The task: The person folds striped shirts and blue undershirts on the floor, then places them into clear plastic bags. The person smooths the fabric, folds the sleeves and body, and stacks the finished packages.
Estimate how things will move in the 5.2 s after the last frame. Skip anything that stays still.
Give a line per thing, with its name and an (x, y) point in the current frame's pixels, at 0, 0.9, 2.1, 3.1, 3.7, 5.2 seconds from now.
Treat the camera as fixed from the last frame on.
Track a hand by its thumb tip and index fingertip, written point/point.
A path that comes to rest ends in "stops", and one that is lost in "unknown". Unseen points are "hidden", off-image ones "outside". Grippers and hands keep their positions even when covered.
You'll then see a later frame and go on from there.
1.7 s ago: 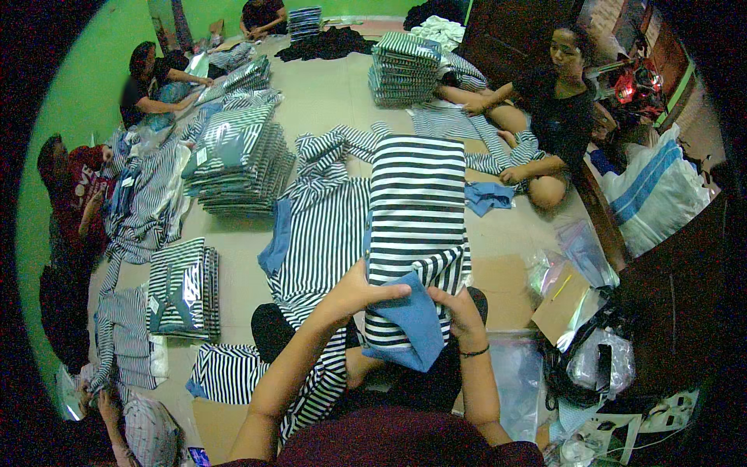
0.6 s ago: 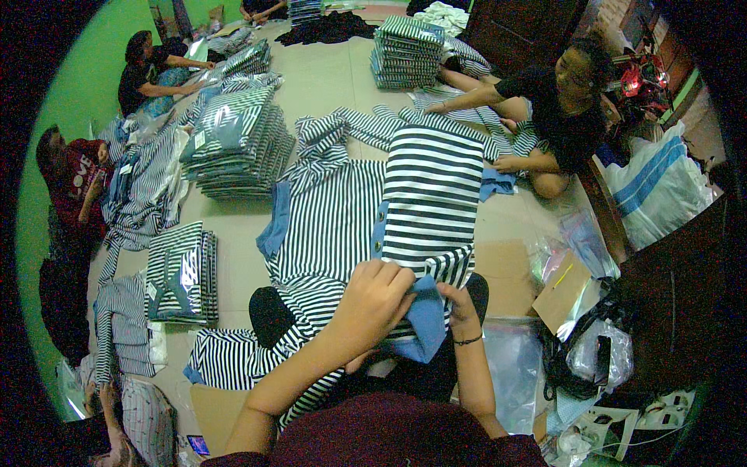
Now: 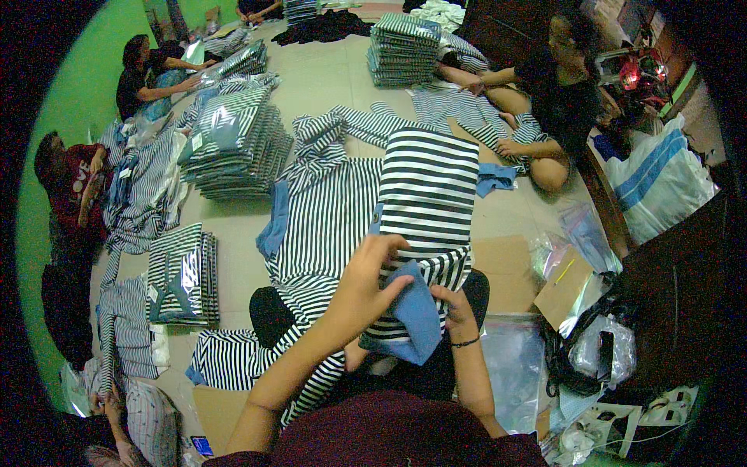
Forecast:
folded striped shirt with blue collar: (424, 239) (464, 231) (425, 273) (503, 275) (500, 285) (485, 294)
left hand: (408, 280)/(398, 242) (366, 291)/(384, 323) (375, 304)/(381, 306) (498, 340)/(491, 334) stops
right hand: (428, 291)/(430, 270) (476, 271)/(456, 265) (434, 309)/(429, 293) (505, 342)/(502, 332) (501, 345)/(496, 335) (491, 352)/(490, 328)

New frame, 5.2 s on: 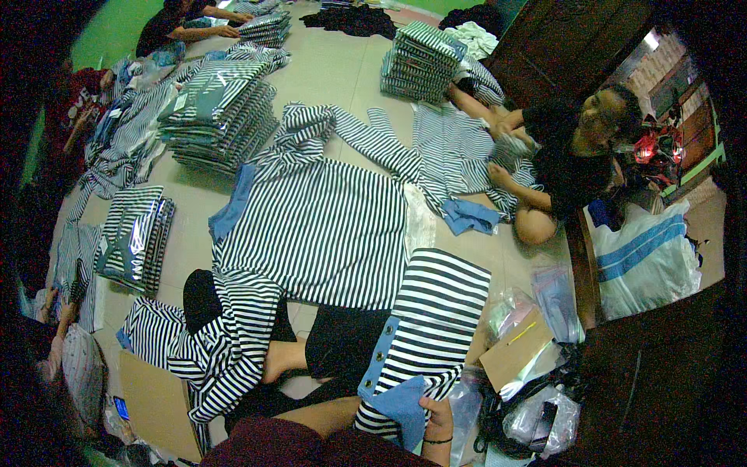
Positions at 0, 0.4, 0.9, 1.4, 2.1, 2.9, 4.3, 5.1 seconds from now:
folded striped shirt with blue collar: (427, 339) (425, 343) (411, 344) (416, 347) (425, 339) (423, 342) (399, 352) (508, 412)
clear plastic bag: (462, 416) (462, 416) (462, 416) (462, 416) (462, 416) (462, 416) (462, 416) (429, 421)
left hand: (426, 391)/(421, 380) (424, 396)/(419, 385) (415, 398)/(411, 386) (414, 400)/(410, 388) (419, 392)/(414, 381) (418, 398)/(413, 386) (391, 412)/(389, 398) (398, 411)/(406, 399)
right hand: (418, 402)/(425, 374) (414, 403)/(422, 382) (403, 402)/(416, 375) (409, 405)/(416, 382) (421, 395)/(411, 389) (416, 405)/(421, 380) (391, 414)/(409, 384) (498, 425)/(494, 406)

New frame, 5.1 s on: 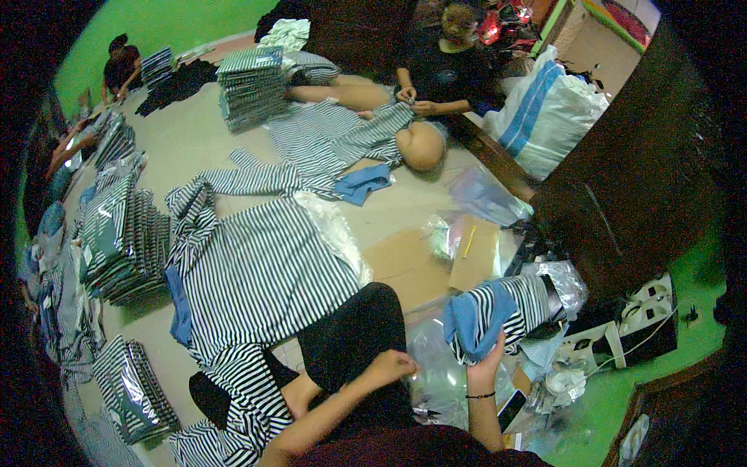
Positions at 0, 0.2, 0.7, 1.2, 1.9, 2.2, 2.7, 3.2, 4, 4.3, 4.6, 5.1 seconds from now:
folded striped shirt with blue collar: (502, 311) (492, 300) (479, 278) (417, 268) (351, 322) (336, 318) (315, 316) (294, 298) (281, 259) (275, 262) (277, 267) (279, 268)
clear plastic bag: (444, 362) (404, 357) (290, 286) (137, 254) (262, 239) (262, 242) (250, 228) (251, 221) (256, 221) (252, 228) (262, 250) (264, 260)
left hand: (416, 372)/(415, 359) (366, 330)/(368, 320) (238, 248)/(250, 258) (172, 267)/(166, 256) (282, 282)/(283, 272) (283, 300)/(278, 288) (264, 273)/(269, 253) (266, 263)/(265, 257) (298, 316)/(282, 298) (276, 304)/(248, 296) (261, 304)/(273, 302) (261, 305)/(278, 306)
right hand: (502, 325)/(487, 314) (495, 320)/(479, 308) (481, 305)/(463, 293) (423, 296)/(410, 291) (371, 355)/(378, 336) (357, 348)/(365, 326) (331, 337)/(336, 318) (315, 313)/(313, 319) (310, 305)/(311, 283) (303, 303)/(308, 268) (292, 299)/(298, 277) (298, 295)/(295, 269)

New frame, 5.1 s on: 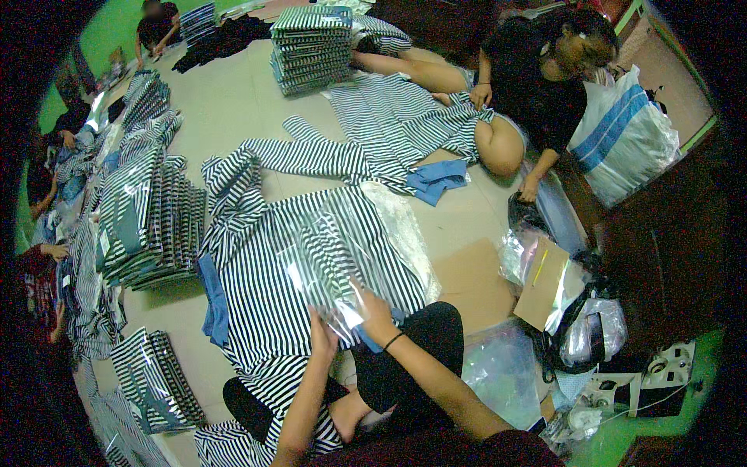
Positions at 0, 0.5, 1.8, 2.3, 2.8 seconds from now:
folded striped shirt with blue collar: (336, 269) (349, 260) (355, 266) (341, 277) (339, 283)
clear plastic bag: (324, 266) (325, 259) (341, 261) (336, 270) (334, 277)
left hand: (312, 307)/(327, 306) (325, 309)/(328, 310) (319, 297)/(320, 300) (319, 311)/(305, 312) (312, 316)/(311, 317)
right hand: (356, 303)/(356, 275) (358, 293)/(357, 270) (348, 308)/(338, 288) (361, 350)/(353, 334) (327, 286)/(321, 265)

